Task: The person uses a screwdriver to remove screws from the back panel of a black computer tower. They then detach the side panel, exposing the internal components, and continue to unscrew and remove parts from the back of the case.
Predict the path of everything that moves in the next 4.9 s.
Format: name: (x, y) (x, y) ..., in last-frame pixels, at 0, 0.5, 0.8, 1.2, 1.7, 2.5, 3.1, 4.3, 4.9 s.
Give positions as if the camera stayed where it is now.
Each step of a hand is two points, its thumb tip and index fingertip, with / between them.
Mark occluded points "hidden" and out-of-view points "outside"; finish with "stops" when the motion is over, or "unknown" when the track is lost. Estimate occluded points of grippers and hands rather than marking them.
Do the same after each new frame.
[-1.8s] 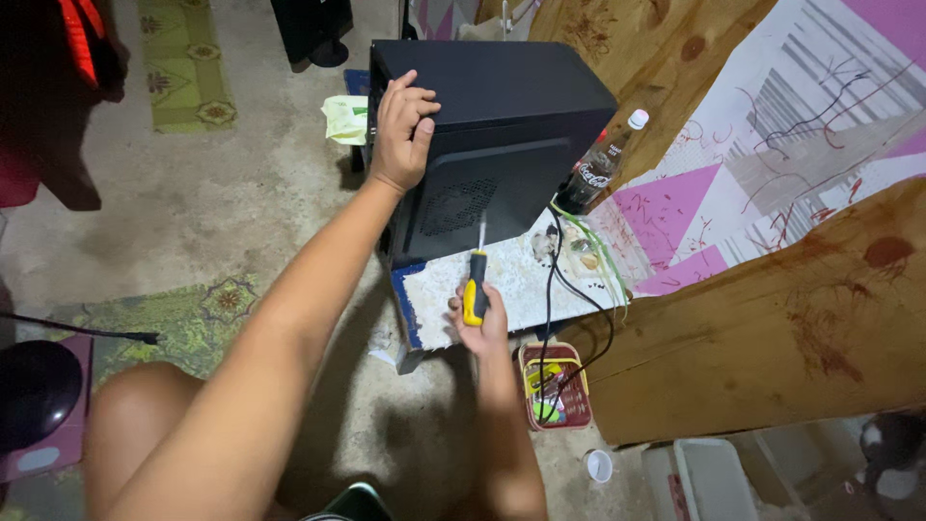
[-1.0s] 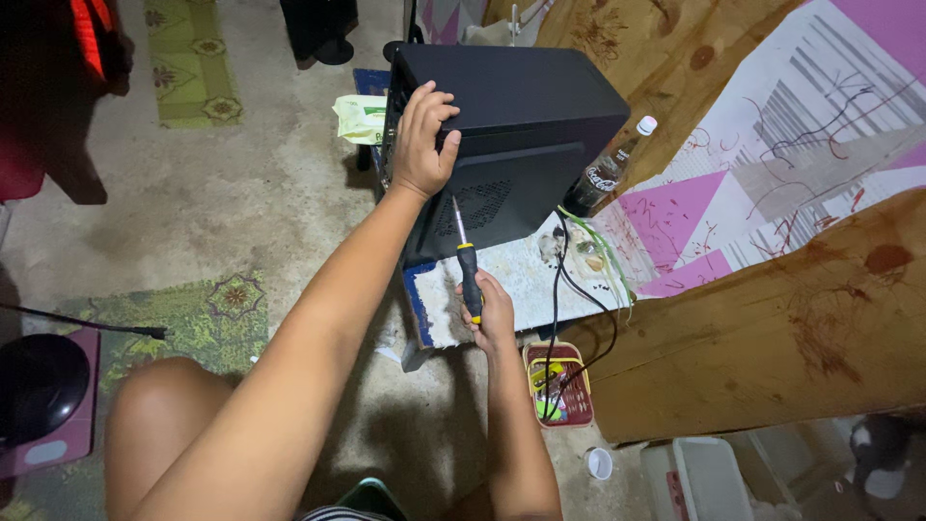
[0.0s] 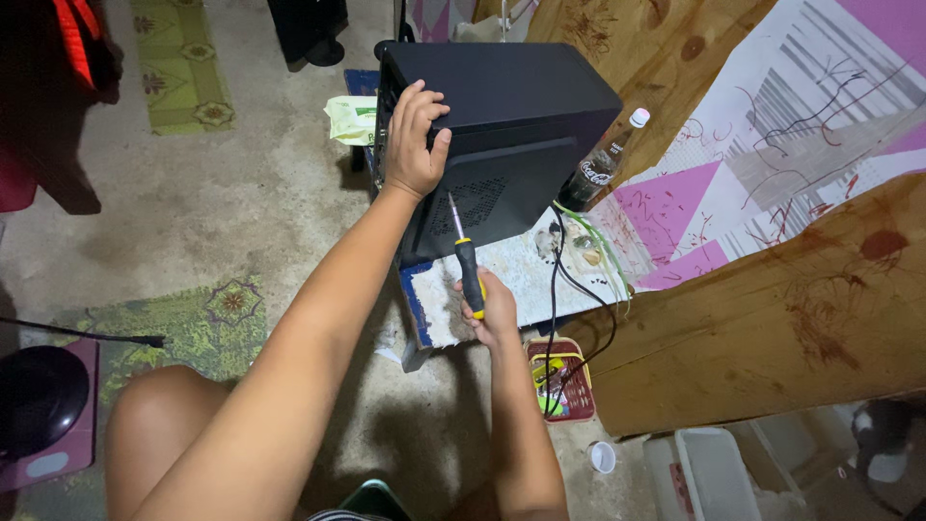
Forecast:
yellow and black screwdriver: (466, 258) (467, 250) (476, 242) (477, 242) (480, 246) (481, 249) (480, 249) (483, 246) (512, 250)
left hand: (451, 130)/(443, 111) (445, 126)/(442, 112) (449, 125)/(445, 109) (453, 215)/(432, 204) (479, 237)/(480, 245) (473, 232)/(479, 242) (472, 241)/(487, 233) (451, 222)/(466, 222) (435, 194)/(449, 196)
right hand: (484, 270)/(465, 268) (474, 263)/(470, 267) (476, 264)/(489, 240) (481, 267)/(490, 240) (476, 270)/(494, 247) (491, 291)/(499, 257) (510, 271)/(492, 276) (490, 279)/(502, 261) (520, 281)/(538, 265)

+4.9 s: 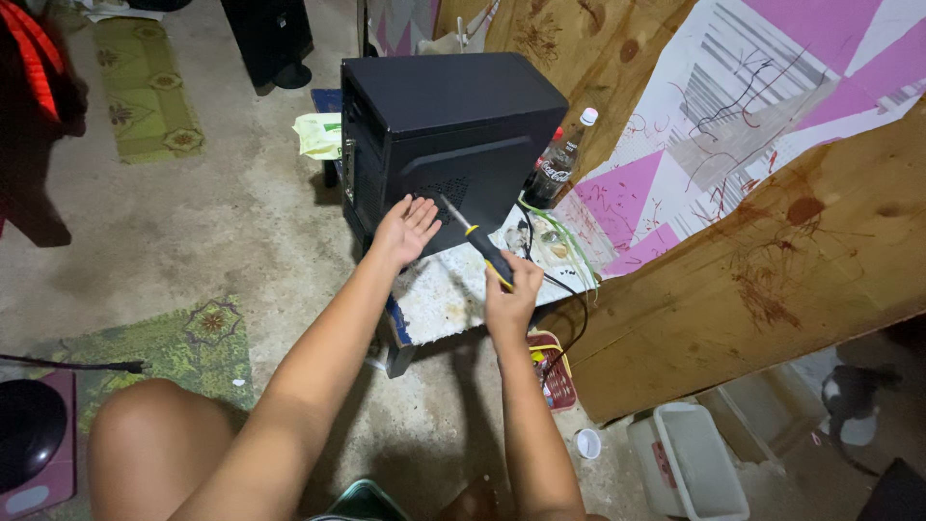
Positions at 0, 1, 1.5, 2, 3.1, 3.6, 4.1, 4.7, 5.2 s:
yellow and black screwdriver: (480, 242) (593, 268) (594, 271) (538, 263) (478, 240) (482, 235) (491, 229) (493, 222) (500, 229)
left hand: (407, 200)/(421, 201) (477, 281)/(476, 285) (496, 278)/(495, 276) (444, 255)/(446, 252) (428, 203)/(448, 187) (429, 206)/(448, 192) (481, 226)/(487, 239) (495, 215)/(493, 232) (489, 223)/(503, 228)
right hand: (491, 270)/(505, 253) (609, 295)/(594, 287) (610, 297)/(596, 288) (535, 286)/(528, 278) (490, 251)/(480, 252) (496, 244)/(484, 255) (493, 239)/(501, 237) (490, 239)/(508, 219) (526, 241)/(508, 250)

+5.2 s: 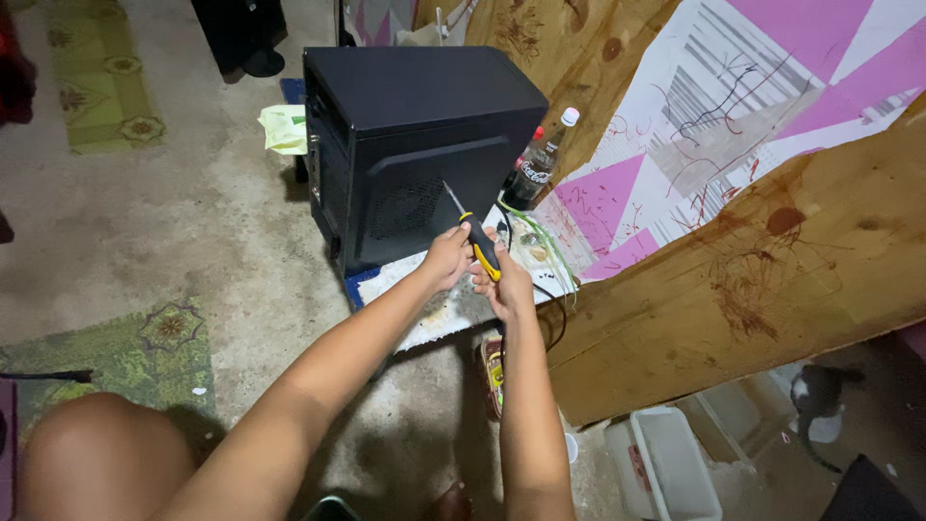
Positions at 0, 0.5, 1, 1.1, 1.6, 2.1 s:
left hand: (464, 225)/(478, 230) (475, 215)/(468, 236) (468, 218)/(486, 217) (467, 220)/(485, 218) (474, 219)/(483, 225) (445, 199)/(449, 206)
right hand: (501, 245)/(483, 254) (475, 272)/(468, 258) (519, 255)/(488, 257) (509, 250)/(491, 255) (490, 264)/(496, 240) (488, 257)/(502, 240)

